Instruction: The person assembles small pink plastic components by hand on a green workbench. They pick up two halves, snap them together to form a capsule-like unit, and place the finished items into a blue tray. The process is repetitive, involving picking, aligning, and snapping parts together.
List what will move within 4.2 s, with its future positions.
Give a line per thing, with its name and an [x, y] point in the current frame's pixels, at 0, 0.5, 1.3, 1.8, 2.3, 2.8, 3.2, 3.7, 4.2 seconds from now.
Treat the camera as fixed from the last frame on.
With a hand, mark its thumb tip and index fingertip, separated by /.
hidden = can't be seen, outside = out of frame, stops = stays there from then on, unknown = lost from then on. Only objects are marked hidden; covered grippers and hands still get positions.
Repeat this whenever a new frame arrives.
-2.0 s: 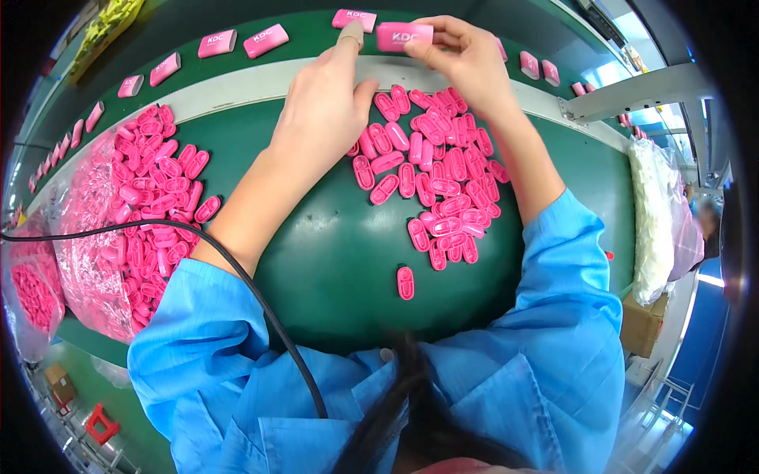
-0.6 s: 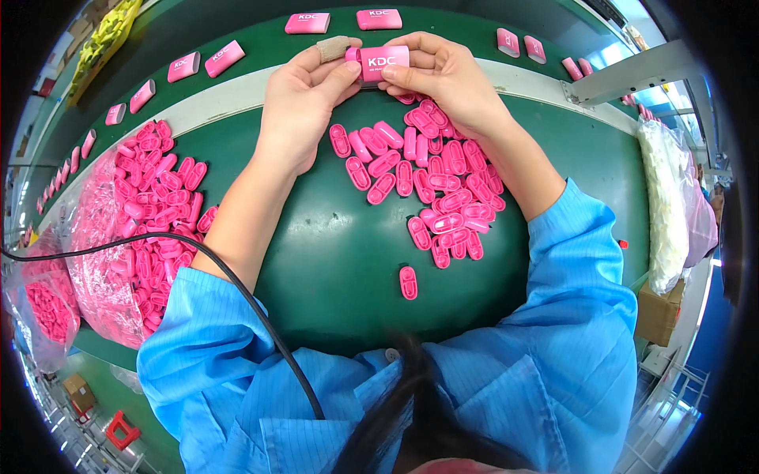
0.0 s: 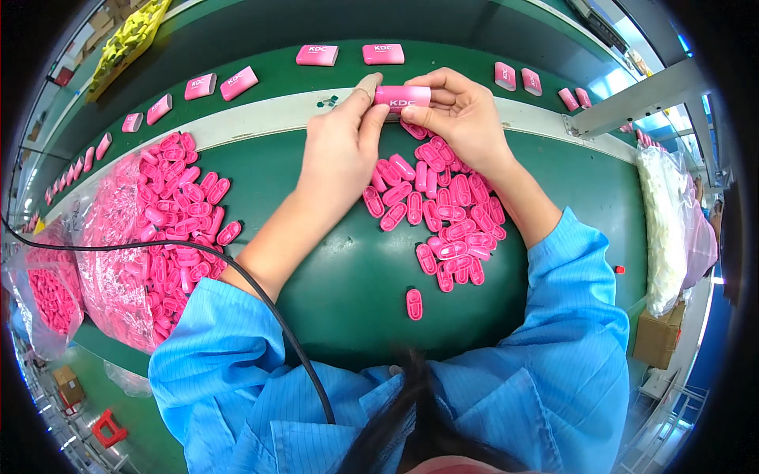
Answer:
pink KDC shell: [403, 98] [412, 55] stops
pink KDC shell: hidden hidden [420, 82] [425, 92] [420, 103] [418, 100] [407, 58] stops
pink KDC shell: hidden hidden [515, 75] [515, 75] [515, 75] [515, 75] [487, 76] [455, 79] [431, 97]
pink oval end cap: hidden hidden hidden hidden hidden hidden [410, 127] [412, 111] [392, 92]
left hand: [383, 110]/[375, 79] [343, 100]/[354, 55] [394, 90]/[393, 88] [392, 92]/[393, 84] [397, 104]/[392, 89] [395, 123]/[392, 81] [400, 129]/[410, 88] [407, 119]/[404, 107] [395, 95]/[391, 87]
right hand: [407, 110]/[408, 89] [412, 58]/[411, 48] [419, 87]/[414, 67] [423, 97]/[416, 83] [419, 108]/[411, 93] [418, 109]/[418, 89] [413, 53]/[418, 46] [447, 75]/[437, 67] [424, 104]/[419, 91]

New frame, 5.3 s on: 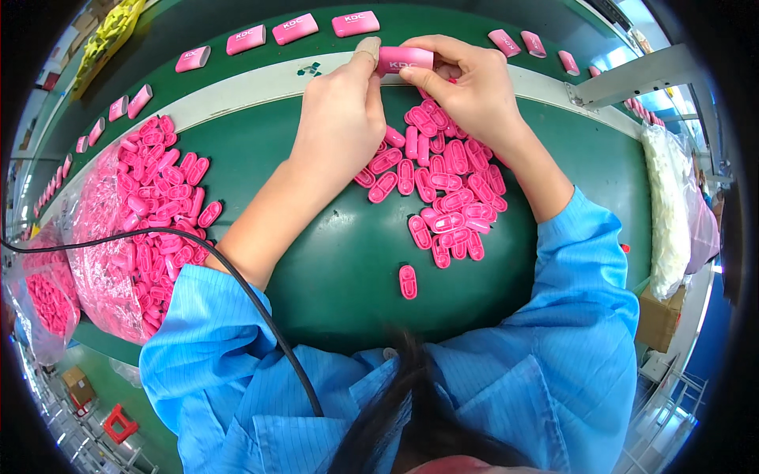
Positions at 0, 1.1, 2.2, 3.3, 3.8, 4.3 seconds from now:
pink KDC shell: [404, 60] [202, 67] stops
pink KDC shell: [504, 43] [411, 58] [409, 68] [286, 42] stops
pink KDC shell: [534, 44] [534, 44] [534, 44] [457, 25] [406, 50] [396, 53]
pink oval end cap: hidden hidden [364, 139] [365, 136] [359, 59] [353, 56]
left hand: [379, 83]/[377, 45] [378, 80]/[374, 57] [382, 75]/[376, 51] [361, 146]/[365, 119] [366, 69]/[363, 48] [362, 70]/[357, 54]
right hand: [406, 72]/[407, 51] [410, 61]/[397, 50] [411, 69]/[402, 54] [448, 13]/[456, 11] [399, 58]/[390, 40] [392, 59]/[385, 45]

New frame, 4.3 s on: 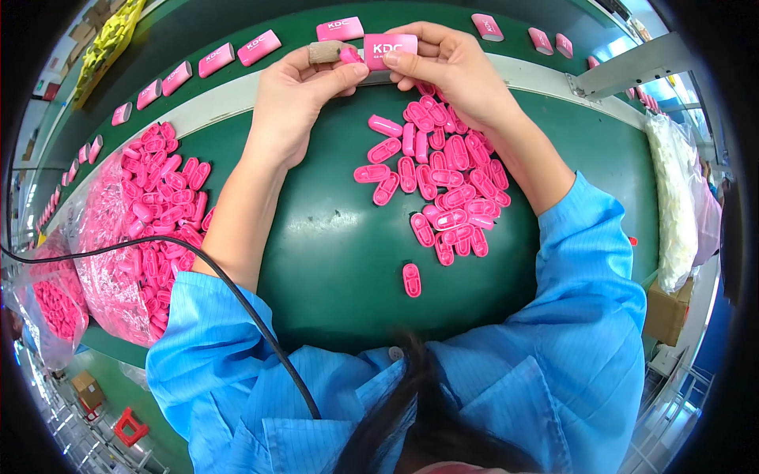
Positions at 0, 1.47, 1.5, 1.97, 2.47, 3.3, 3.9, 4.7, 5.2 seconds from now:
pink KDC shell: [390, 51] [344, 26] stops
pink KDC shell: [487, 27] hidden hidden [412, 35] [388, 90] [387, 101] [400, 64] [505, 58] hidden
pink oval end cap: [384, 126] [395, 130] [396, 130] [360, 71] [354, 75] [342, 68] [346, 88] [404, 92] [406, 87]
left hand: [359, 69]/[354, 53] [385, 131]/[392, 117] [386, 134]/[393, 120] [367, 77]/[370, 68] [351, 76]/[347, 54] [346, 69]/[346, 65] [354, 97]/[351, 70] [410, 104]/[407, 79] [406, 98]/[403, 75]
right hand: [389, 57]/[381, 43] [396, 5]/outside [406, 1]/outside [414, 26]/[414, 19] [391, 85]/[389, 83] [392, 92]/[378, 58] [388, 78]/[399, 52] [486, 63]/[493, 49] [425, 30]/[430, 6]

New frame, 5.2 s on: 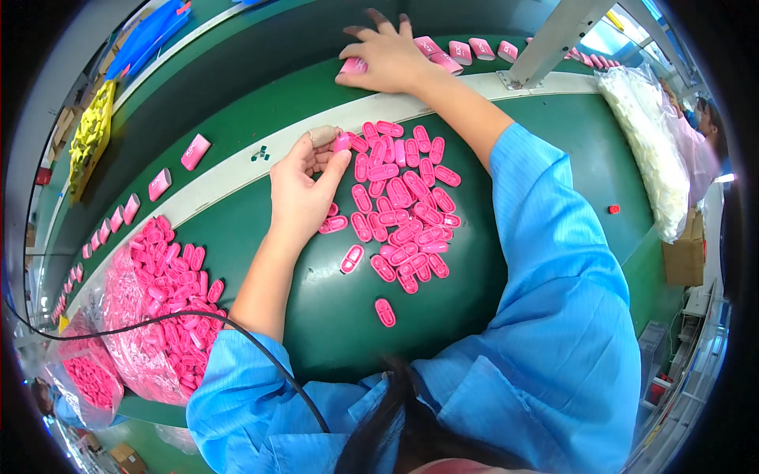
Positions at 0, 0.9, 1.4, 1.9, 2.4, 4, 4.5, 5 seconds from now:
pink KDC shell: hidden [457, 48] [365, 90] [332, 124] [327, 129] [284, 100] hidden hidden
pink oval end cap: [342, 143] [315, 129] [310, 128] [312, 124] [312, 131] hidden hidden hidden
bunch of pink KDC shells: [434, 56] [541, 126] stops
left hand: [343, 154]/[336, 133] [321, 139]/[321, 121] [310, 135]/[316, 121] [317, 135]/[313, 119] [322, 152]/[303, 119] [262, 122]/[259, 106] [334, 149]/[332, 130] [320, 146]/[324, 139]
right hand: [350, 79]/[349, 53] [505, 63]/[502, 48] [364, 94]/[353, 73] [337, 130]/[330, 108] [336, 131]/[329, 108] [284, 107]/[281, 92] [489, 99]/[500, 70] [574, 102]/[580, 82]

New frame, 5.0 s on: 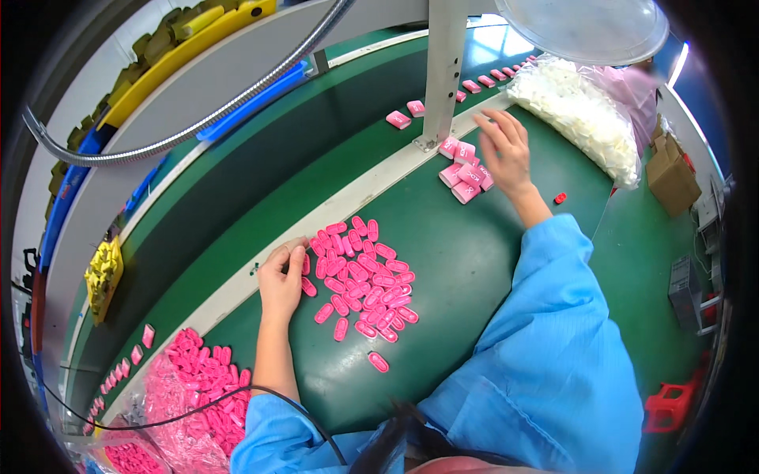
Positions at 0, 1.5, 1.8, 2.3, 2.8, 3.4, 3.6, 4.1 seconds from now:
blue plastic tray: [254, 102] [254, 102] [254, 102] [254, 102] [254, 102] [255, 99] [251, 110] [216, 167]
left hand: [300, 249]/[303, 243] [307, 245]/[306, 231] [303, 243]/[294, 222] [299, 237]/[291, 218] [307, 248]/[298, 230] [309, 248]/[300, 233] [307, 248]/[300, 234] [289, 242]/[288, 228]
right hand: [482, 135]/[477, 117] [389, 139]/[374, 134] [490, 173]/[495, 152] [424, 247]/[420, 237] [288, 116]/[283, 112] [255, 111]/[248, 105] [254, 107]/[249, 101] [255, 161]/[243, 155]

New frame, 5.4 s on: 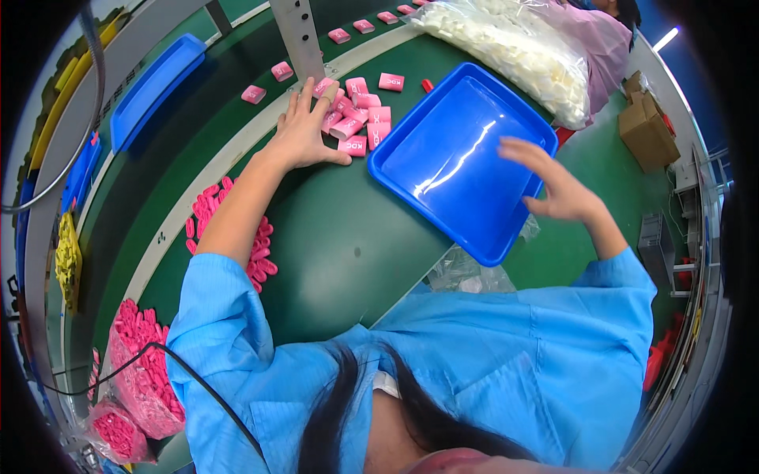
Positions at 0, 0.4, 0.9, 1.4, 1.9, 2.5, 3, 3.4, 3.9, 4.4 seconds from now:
blue plastic tray: [463, 160] [463, 160] [463, 160] [463, 160] [463, 160] [463, 160] [463, 160] [422, 142] [369, 121] [369, 121]
bunch of pink KDC shells: [353, 113] [357, 109] [343, 92] [438, 127] stops
left hand: [343, 161]/[336, 85] [356, 155]/[352, 85] [355, 113]/[341, 75] [412, 140]/[418, 73] [354, 120]/[356, 96] [382, 108]/[386, 91] [449, 157]/[460, 129] [441, 198]/[453, 163] [272, 433]/[285, 433] [337, 415]/[339, 416]
right hand: [530, 199]/[504, 153] [400, 136]/[360, 73] [357, 105]/[340, 88] [459, 116]/[440, 79] [384, 110]/[368, 94] [487, 104]/[487, 90] [478, 93]/[486, 70] [479, 140]/[481, 128] [353, 152]/[347, 135] [225, 179]/[224, 168]

